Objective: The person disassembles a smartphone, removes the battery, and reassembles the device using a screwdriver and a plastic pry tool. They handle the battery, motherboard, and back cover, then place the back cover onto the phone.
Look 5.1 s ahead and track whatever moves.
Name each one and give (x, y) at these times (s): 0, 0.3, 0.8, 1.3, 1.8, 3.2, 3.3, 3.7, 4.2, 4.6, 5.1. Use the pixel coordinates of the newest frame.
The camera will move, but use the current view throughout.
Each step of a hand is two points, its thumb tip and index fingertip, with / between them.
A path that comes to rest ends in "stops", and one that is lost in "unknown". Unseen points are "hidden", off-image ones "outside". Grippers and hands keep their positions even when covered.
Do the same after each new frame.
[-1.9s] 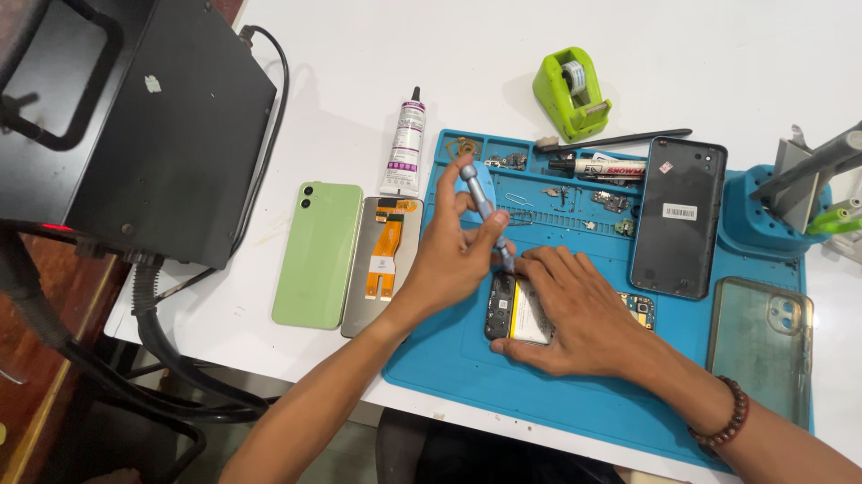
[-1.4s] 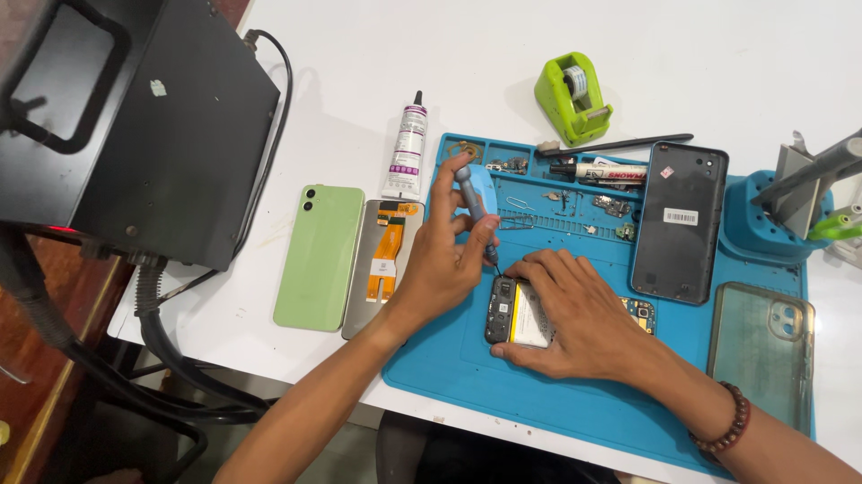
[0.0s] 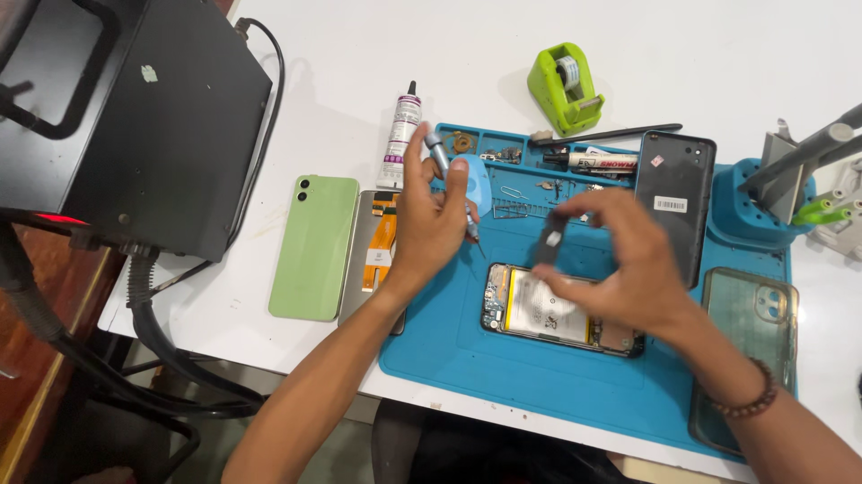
blue-grey precision screwdriver: (454, 188) (479, 199) (479, 205) (480, 192) (517, 204) (491, 166) (500, 174) (526, 217) stops
opened smartphone chassis: (562, 311) (562, 311) (562, 311) (562, 311) (566, 313) (544, 306) (545, 306) (540, 307) (540, 313) (538, 308) (540, 305)
small black speaker module: (550, 242) (538, 231) (538, 223) stops
light blue plastic pry tool: (473, 183) (473, 183) (473, 183) (473, 183) (473, 183) (473, 183) (473, 183) (475, 183) (522, 198) (643, 252) (636, 254)
left hand: (460, 168)/(427, 127) (506, 197)/(496, 200) (507, 214)/(486, 205) (480, 186)/(494, 158) (505, 206)/(464, 125) (477, 171)/(430, 110) (492, 184)/(480, 147) (507, 213)/(483, 195) (508, 200)/(502, 175) (545, 297)/(536, 252) (530, 353)/(536, 274)
right hand: (542, 273)/(563, 212) (530, 262)/(560, 220) (550, 250)/(562, 226) (562, 279)/(560, 259) (603, 371)/(577, 272) (575, 355)/(576, 295) (575, 356)/(575, 293) (563, 361)/(572, 289) (598, 268)/(607, 238) (624, 256)/(642, 219) (627, 257)/(628, 215)

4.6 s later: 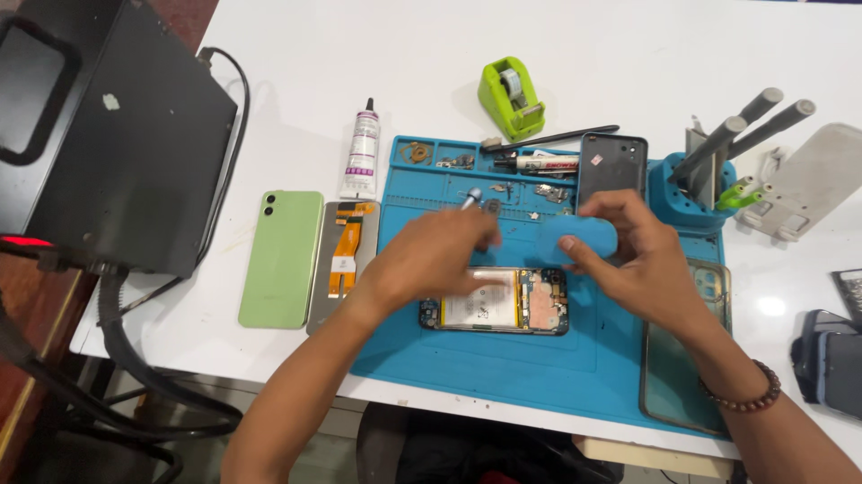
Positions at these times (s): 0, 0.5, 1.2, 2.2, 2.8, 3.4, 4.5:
light blue plastic pry tool: (579, 239) (574, 240) (556, 266) (555, 275) (562, 286) (567, 277) (569, 243)
white phone battery with yellow edges: (481, 304) (493, 289) (494, 276) (497, 280) (498, 282) (497, 284) (500, 295)
left hand: (500, 289)/(489, 248) (490, 342)/(493, 269) (500, 327)/(483, 266) (504, 330)/(486, 263) (504, 330)/(487, 261) (504, 334)/(491, 257) (491, 344)/(512, 246)
right hand: (567, 245)/(581, 211) (570, 247)/(569, 208) (550, 269)/(562, 246) (553, 272)/(562, 258) (556, 287)/(570, 269) (566, 276)/(572, 259) (577, 246)/(578, 222)

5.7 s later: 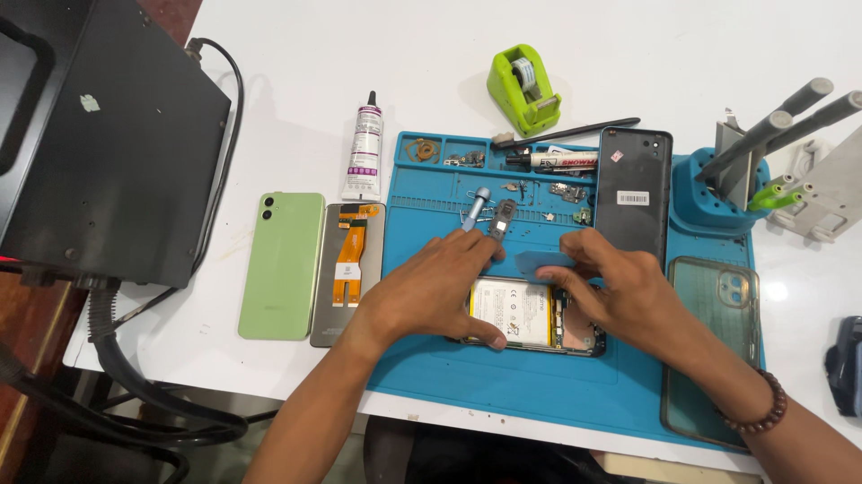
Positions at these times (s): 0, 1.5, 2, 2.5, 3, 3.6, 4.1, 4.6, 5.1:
light blue plastic pry tool: (547, 265) (552, 250) (615, 218) (606, 308) (613, 301) (599, 298) (617, 276) (634, 255) (669, 259)
white phone battery with yellow edges: (513, 313) (514, 319) (521, 256) (529, 239) (538, 242) (544, 246) (534, 239) (528, 244) (653, 204)
left hand: (499, 351)/(493, 263) (511, 337)/(498, 293) (504, 258)/(504, 241) (524, 248)/(529, 210) (529, 250)/(529, 219) (534, 252)/(524, 219) (534, 242)/(519, 219) (527, 234)/(491, 196) (621, 185)/(596, 149)
right hand: (554, 279)/(568, 252) (551, 248)/(561, 226) (633, 209)/(626, 202) (570, 260)/(568, 240) (577, 250)/(569, 243) (568, 254)/(567, 240) (565, 265)/(561, 235) (647, 189)/(641, 188) (644, 203)/(639, 202)

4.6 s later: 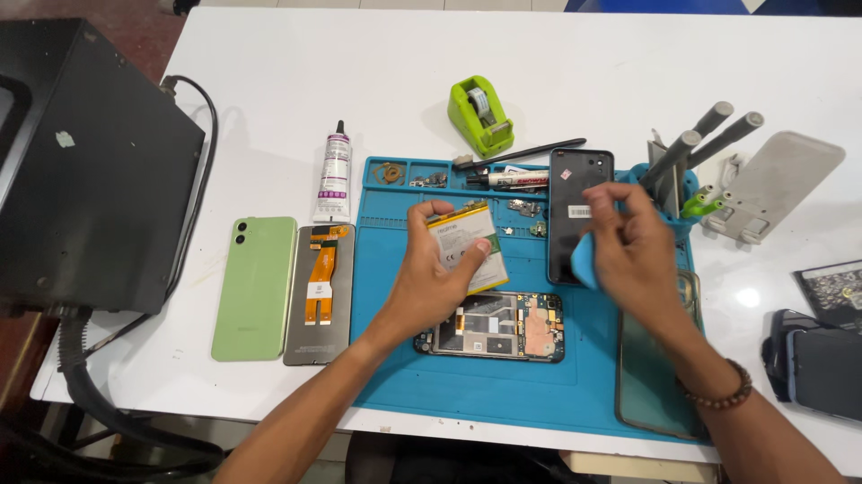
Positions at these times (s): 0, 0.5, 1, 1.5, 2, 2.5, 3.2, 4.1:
opened smartphone chassis: (489, 327) (489, 327) (489, 327) (492, 324) (488, 317) (497, 257) (505, 256) (496, 311)
light blue plastic pry tool: (586, 261) (619, 263) (609, 272) (575, 252) (588, 219) (580, 225) stops
white phone battery with yellow edges: (467, 250) (573, 209) (580, 222) (563, 234) stops
left hand: (486, 246)/(453, 211) (572, 197)/(549, 165) (480, 222)/(476, 211) (474, 371)/(481, 293) (477, 362)/(478, 292) (506, 273)/(488, 223) (479, 223)/(513, 229) (491, 254)/(487, 309)
right hand: (592, 200)/(588, 199) (593, 213)/(590, 212) (599, 219)/(614, 219) (581, 217)/(582, 229) (598, 205)/(610, 187) (591, 200)/(600, 188) (537, 255)/(541, 244) (545, 274)/(531, 233)

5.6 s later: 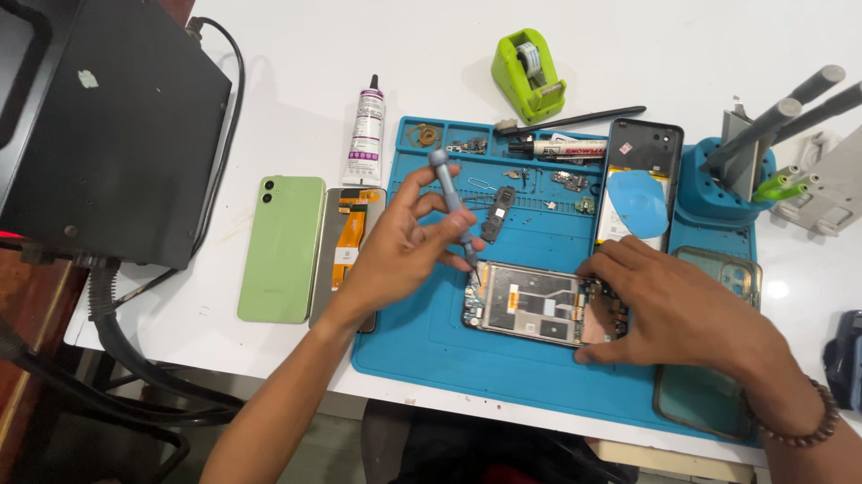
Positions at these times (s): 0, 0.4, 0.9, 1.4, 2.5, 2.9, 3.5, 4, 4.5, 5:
blue-grey precision screwdriver: (455, 208) (456, 236) (454, 239) (451, 243) (426, 201) stops
opened smartphone chassis: (543, 305) (543, 302) (539, 299) (537, 299) (532, 302) (551, 307) (556, 305) (550, 306) (562, 252) (566, 227)
left hand: (463, 219)/(456, 167) (478, 272)/(467, 215) (475, 267)/(462, 237) (473, 265)/(460, 241) (443, 220)/(417, 198) (482, 311)/(487, 287) (520, 344)/(545, 264) (534, 345)/(543, 285) (562, 231)/(566, 246) (528, 190)/(576, 209)
right hand: (579, 361)/(585, 275) (535, 359)/(533, 275) (516, 343)/(504, 299) (515, 348)/(495, 313) (528, 349)/(512, 303) (577, 333)/(577, 284) (586, 317)/(578, 286) (584, 308)/(584, 296) (604, 262)/(616, 216) (581, 252)/(587, 226)

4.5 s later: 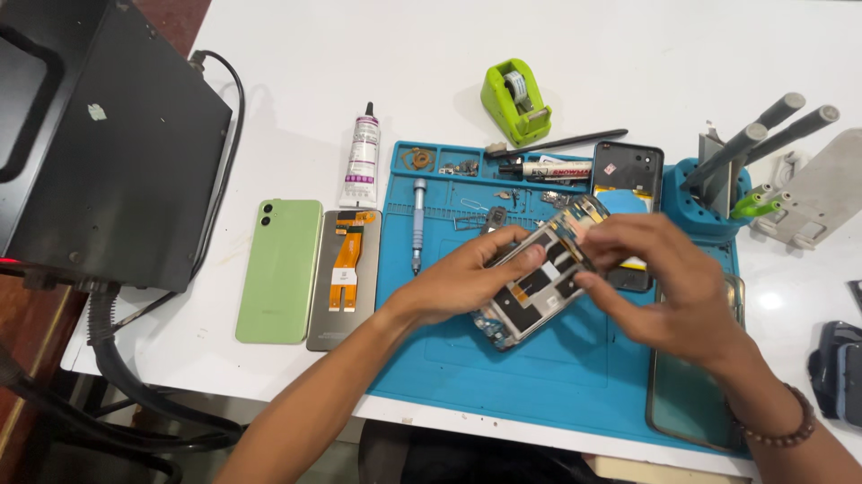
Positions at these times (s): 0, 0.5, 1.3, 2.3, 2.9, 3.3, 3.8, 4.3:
opened smartphone chassis: (544, 272) (547, 247) (524, 221) (528, 218) (526, 220) (531, 225) (504, 216) (497, 212)
left hand: (543, 251)/(549, 265) (510, 213)/(556, 229) (490, 219)/(521, 180) (546, 276)/(493, 156) (534, 258)/(491, 166) (529, 255)/(492, 164) (527, 245)/(499, 167) (519, 239)/(490, 167)
right hand: (584, 280)/(593, 235) (562, 270)/(565, 246) (510, 329)/(536, 255) (543, 310)/(553, 253) (548, 307)/(540, 258) (541, 308)/(552, 256) (566, 290)/(571, 250) (563, 290)/(557, 266)

